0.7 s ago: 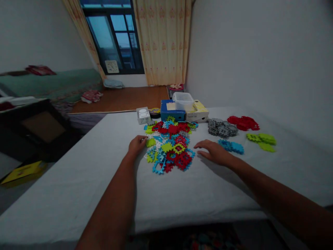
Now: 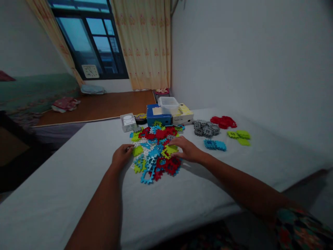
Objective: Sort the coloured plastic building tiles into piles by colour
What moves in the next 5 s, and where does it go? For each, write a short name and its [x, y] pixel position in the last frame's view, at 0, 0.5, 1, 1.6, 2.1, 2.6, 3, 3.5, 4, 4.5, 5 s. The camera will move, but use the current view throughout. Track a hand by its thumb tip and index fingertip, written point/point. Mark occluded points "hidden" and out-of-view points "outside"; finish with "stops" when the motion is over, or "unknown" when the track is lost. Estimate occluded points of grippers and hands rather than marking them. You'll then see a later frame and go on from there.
solid lime green tile: [171, 149] [247, 141] [240, 138] [248, 142] [248, 142] [248, 142] [248, 142] hidden hidden hidden hidden
lime green square frame tile: [166, 153] [166, 153] [166, 153] [167, 154] [168, 152] [167, 153] [182, 141] [246, 139] hidden hidden hidden
right hand: [169, 157]/[166, 147] [242, 143]/[244, 139] [234, 140]/[231, 137] [169, 160]/[164, 154] [174, 155]/[169, 150] [170, 160]/[166, 151] [185, 147]/[183, 137] [245, 141]/[247, 139] [224, 139]/[222, 137] [181, 149]/[178, 144] [178, 147]/[176, 139]

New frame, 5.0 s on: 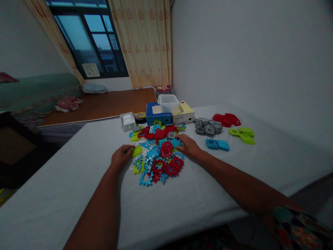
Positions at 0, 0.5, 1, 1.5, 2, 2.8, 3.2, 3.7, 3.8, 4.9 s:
solid blue square tile: [176, 143] [202, 138] [224, 140] [223, 143] stops
red square tile: [166, 149] [166, 149] [166, 149] [166, 149] [167, 152] [228, 118] hidden hidden hidden hidden
red square tile: hidden hidden hidden hidden hidden [166, 147] [166, 147] [167, 147] [168, 149] [225, 120]
right hand: [177, 148]/[175, 139] [206, 137]/[205, 134] [228, 139]/[229, 137] [198, 145]/[196, 144] [167, 159]/[164, 148] [225, 114]/[225, 112] unknown

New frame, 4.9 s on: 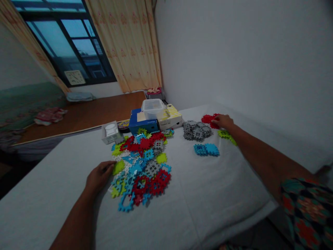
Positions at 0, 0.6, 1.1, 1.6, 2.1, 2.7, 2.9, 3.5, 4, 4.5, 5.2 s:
red square frame tile: [162, 178] [164, 179] [169, 174] [194, 138] [226, 120] [223, 121] [223, 121] [223, 121] [222, 122] hidden hidden
right hand: [212, 120]/[215, 120] [163, 192]/[153, 178] [172, 187]/[162, 173] [192, 146]/[188, 136] [229, 120]/[230, 118] [224, 126]/[226, 120] [228, 126]/[227, 123] [223, 127]/[225, 119] [225, 129]/[222, 122] [195, 127]/[192, 124] [162, 199]/[154, 188]

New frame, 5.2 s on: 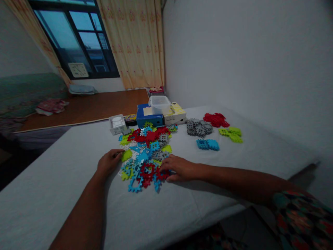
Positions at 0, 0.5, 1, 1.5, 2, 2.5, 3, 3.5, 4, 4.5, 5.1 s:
solid lime green tile: [126, 156] [126, 156] [126, 156] [126, 156] [126, 156] [126, 156] [126, 156] [126, 156] [134, 156] [145, 159] [143, 160]
red square tile: [164, 174] [225, 117] [222, 117] hidden hidden hidden hidden hidden hidden hidden hidden
solid lime green tile: [167, 149] [167, 149] [167, 149] [166, 150] [187, 148] [240, 137] [240, 141] hidden hidden hidden hidden
heap of mixed colour tiles: [147, 154] [147, 154] [147, 154] [147, 154] [147, 154] [147, 154] [147, 154] [147, 154] [147, 154] [147, 154] [153, 157]
left hand: [121, 154]/[122, 152] [120, 153]/[121, 152] [120, 154]/[122, 152] [121, 155]/[123, 152] [121, 154]/[123, 152] [120, 153]/[121, 152] [123, 152]/[124, 151] [121, 156]/[124, 152] [130, 155]/[132, 147] [140, 156]/[145, 148] [124, 143]/[123, 139]
right hand: [167, 183]/[160, 174] [224, 121]/[226, 115] [218, 117]/[219, 115] [170, 154]/[165, 149] [188, 152]/[188, 145] [236, 137]/[241, 136] [183, 154]/[179, 151] [135, 162]/[129, 147] [140, 163]/[128, 150] [157, 151]/[149, 148] [168, 130]/[168, 130]

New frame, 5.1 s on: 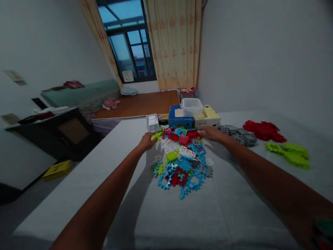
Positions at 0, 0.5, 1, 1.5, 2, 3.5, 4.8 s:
pile of lime green tiles: [290, 153] [290, 153] [290, 153] [290, 153] [290, 153] [290, 153] [282, 145]
left hand: [157, 138]/[156, 135] [166, 131]/[163, 129] [174, 141]/[175, 138] [175, 204]/[179, 168] [180, 161]/[179, 146] [148, 142]/[150, 139] [151, 143]/[154, 142]
right hand: [198, 133]/[197, 132] [191, 134]/[194, 131] [187, 141]/[185, 135] [211, 183]/[204, 154] [188, 148]/[187, 144] [299, 171]/[296, 178] [269, 148]/[263, 142]

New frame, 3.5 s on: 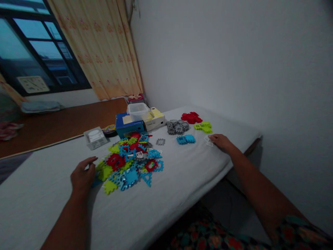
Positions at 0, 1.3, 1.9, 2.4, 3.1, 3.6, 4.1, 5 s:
pile of lime green tiles: [204, 127] [201, 125] [212, 122] [214, 124] stops
blue openwork tile: [153, 153] [153, 153] [153, 153] [153, 153] [153, 153] [156, 153] [164, 148] [179, 140]
left hand: [94, 165]/[96, 159] [98, 165]/[101, 162] [98, 166]/[101, 162] [99, 166]/[102, 162] [98, 167]/[104, 161] unknown
right hand: [209, 137]/[210, 142] [196, 129]/[193, 127] [204, 126]/[202, 122] [204, 135]/[202, 134] [174, 148]/[170, 139] [160, 155]/[156, 153] unknown

